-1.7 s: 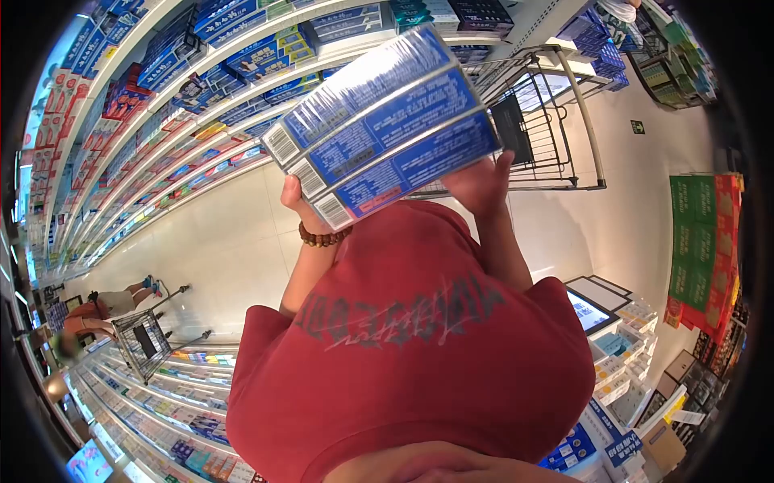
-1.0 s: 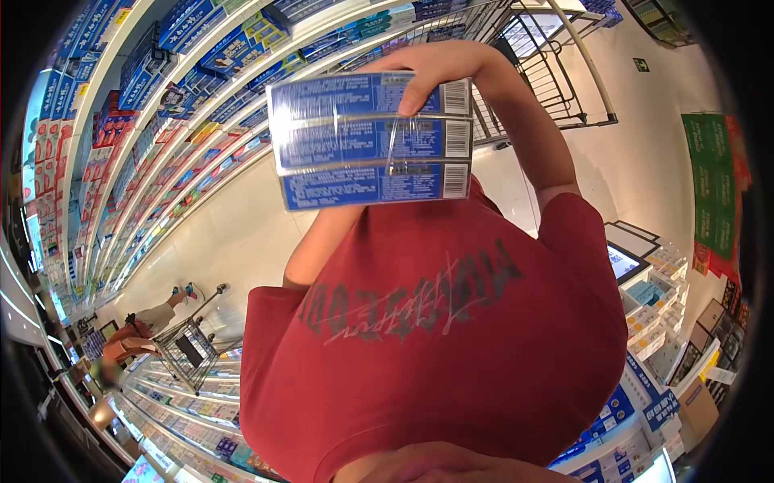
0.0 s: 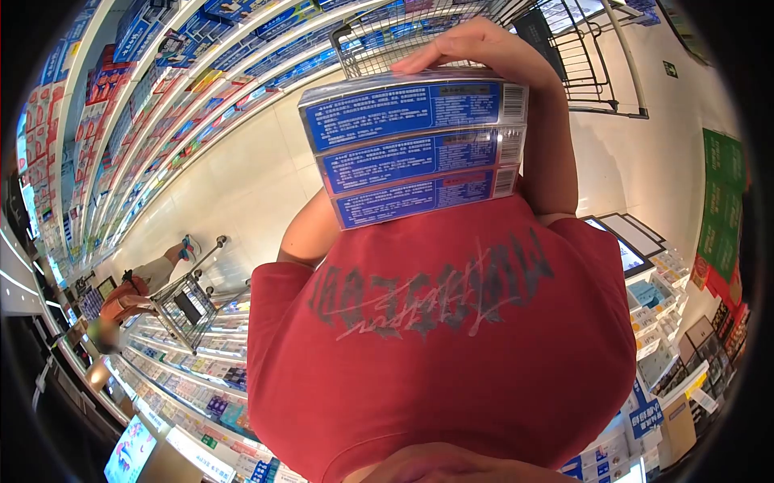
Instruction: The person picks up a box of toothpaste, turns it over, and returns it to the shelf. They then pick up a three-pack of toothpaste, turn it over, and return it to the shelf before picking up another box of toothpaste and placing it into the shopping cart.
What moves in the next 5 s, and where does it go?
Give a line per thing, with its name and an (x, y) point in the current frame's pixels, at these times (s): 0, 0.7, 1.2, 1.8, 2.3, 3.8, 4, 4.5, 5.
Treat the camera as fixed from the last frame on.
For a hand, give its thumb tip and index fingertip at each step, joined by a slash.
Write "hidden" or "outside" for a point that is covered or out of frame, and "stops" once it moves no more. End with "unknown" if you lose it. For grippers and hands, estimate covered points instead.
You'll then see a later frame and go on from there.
blue toothpaste three-pack: (417, 147) (410, 151) (405, 151) (407, 147) (415, 147) (393, 141) (402, 113) (367, 116) (328, 29)
left hand: (340, 102)/(381, 94) (337, 100)/(377, 92) (335, 97)/(375, 88) (335, 94)/(375, 85) (337, 91)/(376, 83) (341, 89)/(375, 83) (330, 126)/(331, 112) (303, 131)/(309, 116) (336, 111)/(311, 77)
right hand: (434, 50)/(410, 74) (431, 58)/(410, 60) (424, 61)/(419, 73) (424, 53)/(420, 72) (437, 50)/(431, 71) (449, 115)/(436, 69) (493, 101)/(445, 94) (466, 75)/(425, 77) (347, 80)/(345, 42)

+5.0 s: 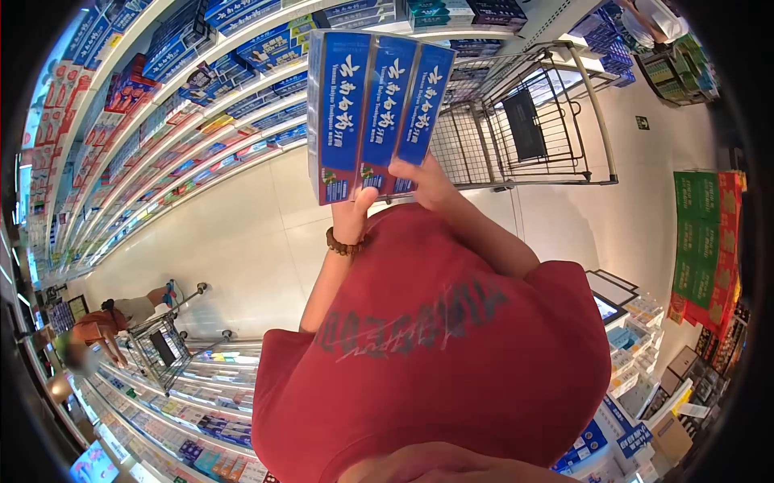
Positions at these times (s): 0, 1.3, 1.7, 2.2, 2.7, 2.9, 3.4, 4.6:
blue toothpaste three-pack: (375, 115) (364, 20) (361, 19) (358, 19) (357, 17) stops
left hand: (372, 190)/(351, 154) (342, 46)/(336, 18) (337, 37)/(332, 14) (335, 34)/(332, 16) (349, 41)/(339, 23) stops
right hand: (390, 166)/(385, 129) (401, 28)/(386, 9) (392, 23)/(379, 3) (386, 24)/(378, 4) (380, 22)/(373, 1) (379, 21)/(373, 4) (378, 21)/(376, 7) (377, 22)/(370, 4)

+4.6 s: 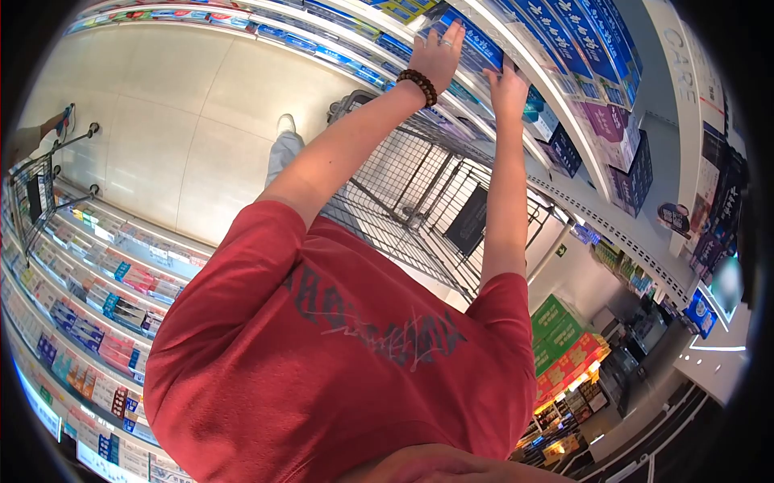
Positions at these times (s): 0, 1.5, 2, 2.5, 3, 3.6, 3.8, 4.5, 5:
blue toothpaste three-pack: (472, 43) (480, 60) stops
wire shopping cart: (426, 203) (426, 203) (426, 203) (426, 203) (426, 203) (426, 203) (427, 195) (388, 176) (347, 142)
left hand: (444, 54)/(458, 28) (430, 39)/(415, 40) (428, 37)/(413, 37) (428, 40)/(415, 36) (428, 33)/(416, 37) (373, 134)/(381, 99) (320, 188)/(312, 160) (260, 160)/(250, 148) (199, 151)/(198, 133)
right hand: (484, 70)/(504, 51) (486, 84)/(489, 93) (487, 83)/(491, 88) (488, 84)/(492, 89) (488, 84)/(490, 88) (476, 179)/(480, 172) (519, 279)/(529, 282) (481, 293)/(486, 299) (452, 278)/(458, 281)

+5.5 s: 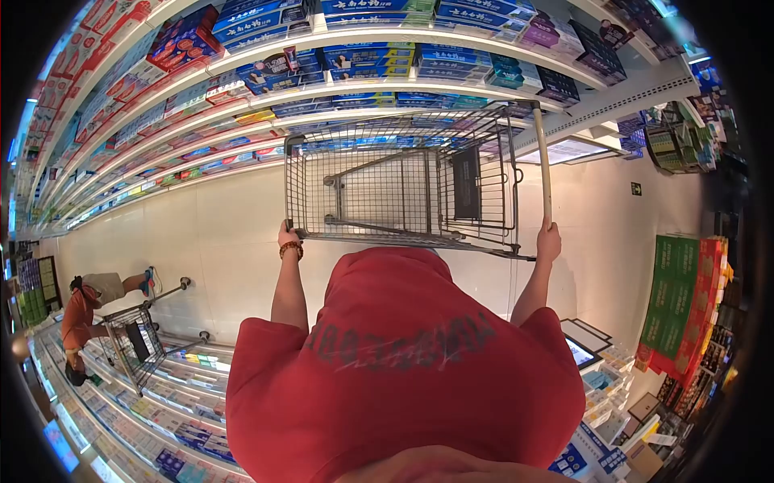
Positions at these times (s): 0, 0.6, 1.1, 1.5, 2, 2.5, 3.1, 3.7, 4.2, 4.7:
wire shopping cart: (405, 184) (401, 175) (394, 170) (395, 167) (393, 167) (368, 161) stops
blue and green toothpaste box: hidden outside outside outside (368, 5) (336, 140) (354, 161) (348, 174) (345, 188) (345, 189)
left hand: (292, 229)/(286, 219) (286, 213)/(281, 212) (282, 203)/(279, 203) (280, 197)/(278, 195) (280, 194)/(278, 193) (264, 140)/(274, 100) (271, 141)/(294, 137) (270, 155)/(292, 181) (254, 158)/(292, 162) (251, 158)/(285, 169)
right hand: (547, 216)/(547, 229) (533, 173)/(545, 168) (376, 10)/outside (375, 6)/outside (378, 2)/outside (349, 158)/(322, 117) (399, 156)/(406, 108) (422, 153)/(409, 162) (430, 148)/(399, 172) (435, 154)/(399, 168)

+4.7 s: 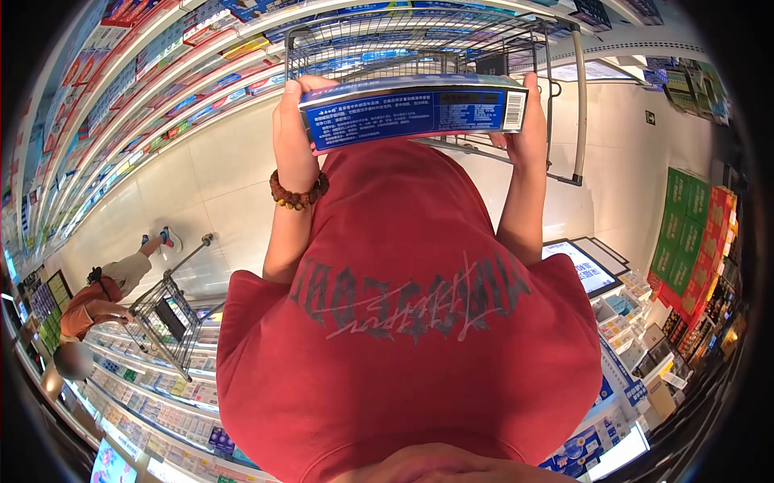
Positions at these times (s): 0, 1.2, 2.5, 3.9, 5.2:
wire shopping cart: (423, 72) (423, 72) (423, 72) (438, 83) (429, 75)
blue and green toothpaste box: (412, 111) (400, 116) (405, 105) (419, 107) (431, 127)
left hand: (283, 82)/(336, 90) (273, 89)/(327, 94) (272, 79)/(312, 82) (389, 129)/(381, 130) (397, 134)/(384, 126)
right hand: (531, 76)/(484, 87) (523, 74)/(476, 88) (532, 73)/(477, 84) (432, 119)/(432, 106) outside

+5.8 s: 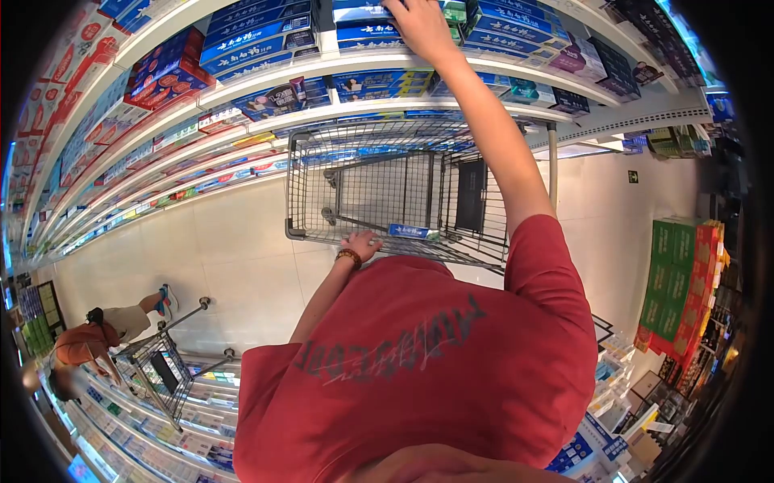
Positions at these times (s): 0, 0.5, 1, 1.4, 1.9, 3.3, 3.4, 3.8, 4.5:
wire shopping cart: (405, 191) (410, 191) (415, 188) (415, 190) (417, 186) (416, 190) (415, 191) stops
blue and green toothpaste box: (387, 12) (404, 160) (403, 226) (406, 231) (421, 225) (421, 225) (421, 225) hidden hidden
blue and green toothpaste box: hidden hidden hidden hidden (388, 33) (410, 215) (406, 227) (402, 239) (403, 241)
right hand: (400, 15)/(390, 2) (412, 178)/(408, 151) (409, 230)/(400, 217) (415, 235)/(408, 224) (399, 173)/(396, 164) (423, 215)/(416, 199) (422, 228)/(414, 215) (423, 232)/(412, 226) (426, 236)/(417, 228)

